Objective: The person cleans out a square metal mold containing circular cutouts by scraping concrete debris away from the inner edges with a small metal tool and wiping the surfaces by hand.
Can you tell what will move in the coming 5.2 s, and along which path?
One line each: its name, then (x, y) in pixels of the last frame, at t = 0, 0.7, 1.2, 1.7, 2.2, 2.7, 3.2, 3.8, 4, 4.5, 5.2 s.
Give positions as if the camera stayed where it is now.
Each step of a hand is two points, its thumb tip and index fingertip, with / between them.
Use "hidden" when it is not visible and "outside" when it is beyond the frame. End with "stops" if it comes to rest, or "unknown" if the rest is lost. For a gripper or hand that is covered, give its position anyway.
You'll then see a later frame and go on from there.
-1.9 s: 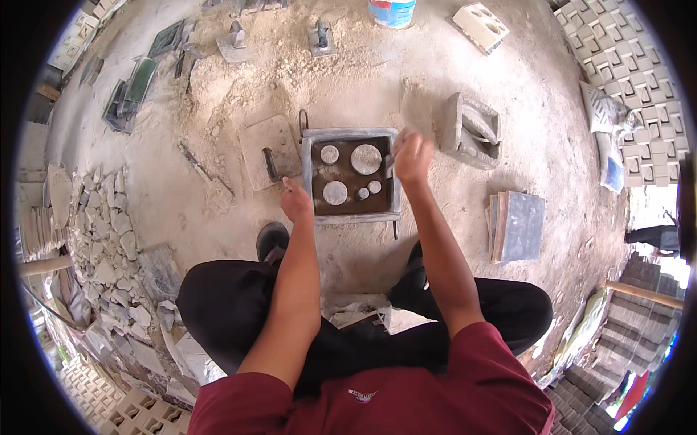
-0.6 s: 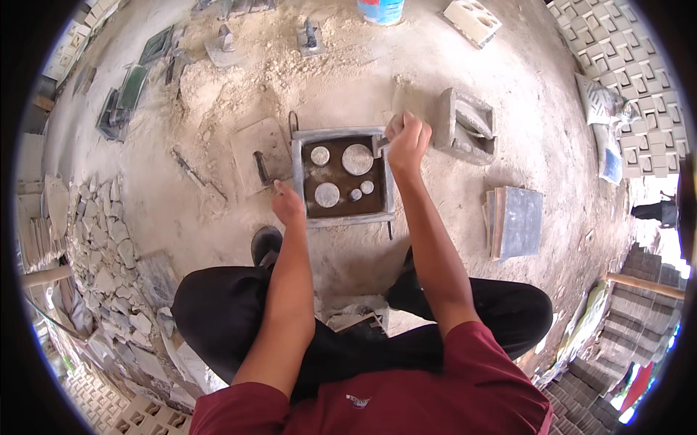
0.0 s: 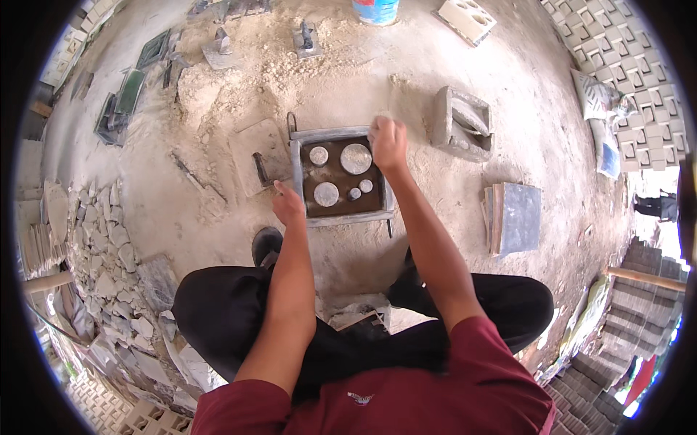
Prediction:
small metal tool with flat T-shaped head: (372, 137) (357, 139) (378, 155) (377, 167) (377, 170) (376, 177) (377, 174) (381, 135) (377, 142) (387, 158) (379, 188)
right hand: (383, 111)/(381, 133) (371, 125)/(366, 143) (395, 127)/(393, 148) (400, 135)/(394, 154) (394, 148)/(388, 167) (392, 151)/(387, 171) (393, 151)/(390, 170) (390, 110)/(386, 129) (389, 110)/(387, 130) (419, 126)/(412, 142) (400, 163)/(393, 184)

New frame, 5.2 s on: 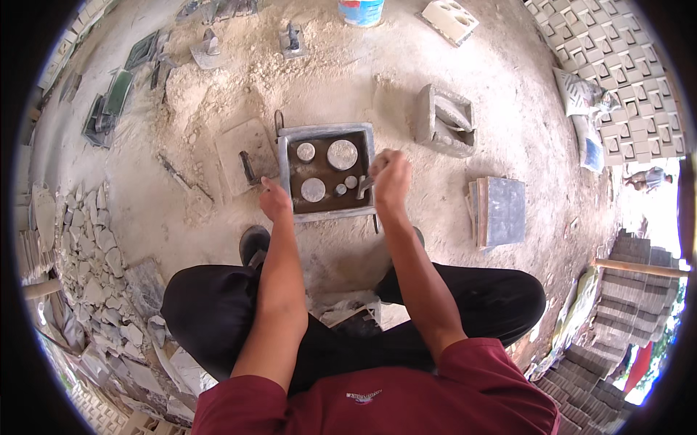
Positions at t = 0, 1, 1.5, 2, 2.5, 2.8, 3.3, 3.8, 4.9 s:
small metal tool with flat T-shaped head: (369, 181) (367, 168) (362, 134) (365, 148) (372, 166) (376, 161) (377, 143) (365, 127) (375, 161)
right hand: (390, 155)/(383, 176) (393, 151)/(386, 169) (379, 104)/(376, 121) (384, 115)/(383, 135) (386, 141)/(384, 160) (401, 135)/(396, 153) (406, 117)/(402, 134) (387, 96)/(382, 115) (394, 132)/(388, 154)

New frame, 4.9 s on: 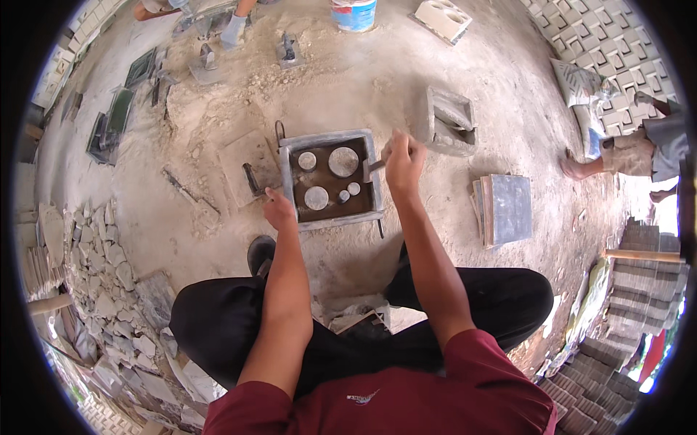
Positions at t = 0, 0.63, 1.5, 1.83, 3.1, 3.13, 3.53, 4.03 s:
small metal tool with flat T-shaped head: (378, 165) (375, 179) (368, 186) (371, 197) (381, 148) (375, 141) (367, 142) (373, 153)
right hand: (395, 135)/(391, 157) (389, 152)/(389, 174) (389, 162)/(390, 185) (389, 170)/(392, 195) (390, 109)/(388, 129) (386, 107)/(386, 126) (374, 105)/(375, 123) (382, 125)/(381, 143)

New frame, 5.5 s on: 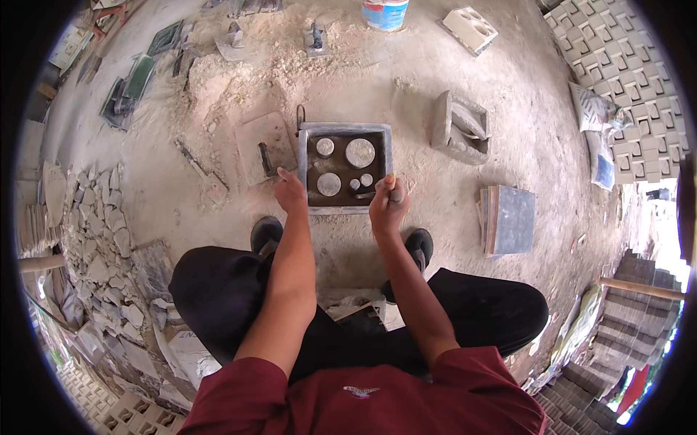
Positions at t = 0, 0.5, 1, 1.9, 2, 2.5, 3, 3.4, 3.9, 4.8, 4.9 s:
small metal tool with flat T-shaped head: (370, 194) (374, 188) (375, 196) (371, 191) (370, 188) (370, 194) (380, 197) (360, 198) (336, 198) (316, 195) (320, 196)
right hand: (395, 167)/(385, 187) (409, 165)/(398, 192) (412, 166)/(409, 190) (403, 176)/(396, 195) (401, 166)/(394, 186) (401, 170)/(394, 189) (409, 176)/(401, 195) (386, 177)/(377, 196) (350, 184)/(345, 201) (343, 169)/(338, 191) (350, 168)/(346, 191)

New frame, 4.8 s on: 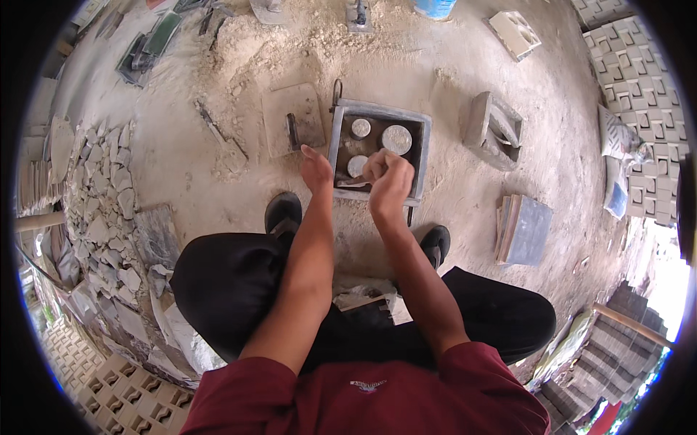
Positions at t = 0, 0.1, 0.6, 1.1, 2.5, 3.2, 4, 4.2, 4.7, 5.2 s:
small metal tool with flat T-shaped head: (356, 181) (360, 183) (395, 183) (413, 182) (382, 188) (352, 185) (349, 181) (371, 183) (396, 193) (405, 185)
left hand: (304, 145)/(319, 162) (307, 143)/(321, 161) (307, 141)/(319, 162) (307, 141)/(315, 162) (311, 144)/(322, 162) (312, 143)/(323, 159) (316, 147)/(328, 162) (325, 139)/(332, 156) (309, 142)/(325, 158) (311, 143)/(319, 161)
right hand: (389, 157)/(380, 180) (398, 159)/(389, 182) (430, 153)/(429, 178) (445, 158)/(445, 180) (413, 177)/(403, 197) (376, 179)/(374, 196) (369, 169)/(371, 190) (402, 172)/(400, 194) (434, 184)/(426, 206) (444, 157)/(437, 184)

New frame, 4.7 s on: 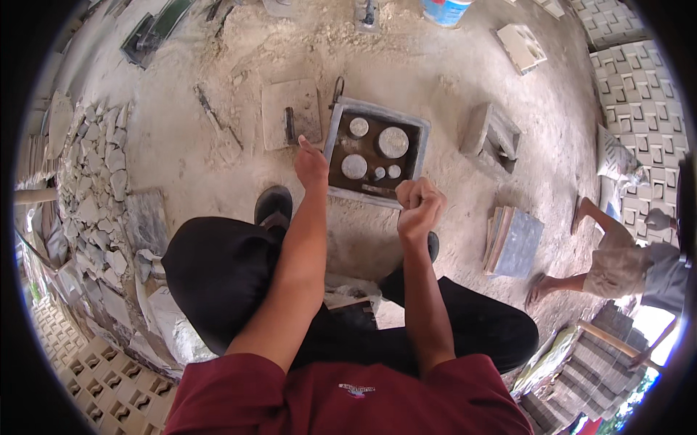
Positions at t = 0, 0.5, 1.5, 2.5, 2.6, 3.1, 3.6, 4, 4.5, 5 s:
small metal tool with flat T-shaped head: (387, 192) (397, 185) (380, 178) (348, 170) (341, 169) (357, 177) (390, 182) (403, 182) (403, 179) (355, 176)
right hand: (426, 185)/(417, 207) (438, 159)/(428, 186) (402, 151)/(396, 175) (380, 142)/(370, 170) (369, 135)/(365, 165) (385, 154)/(381, 178) (423, 162)/(416, 183) (434, 155)/(426, 174) (419, 142)/(420, 166) (374, 148)/(374, 174)

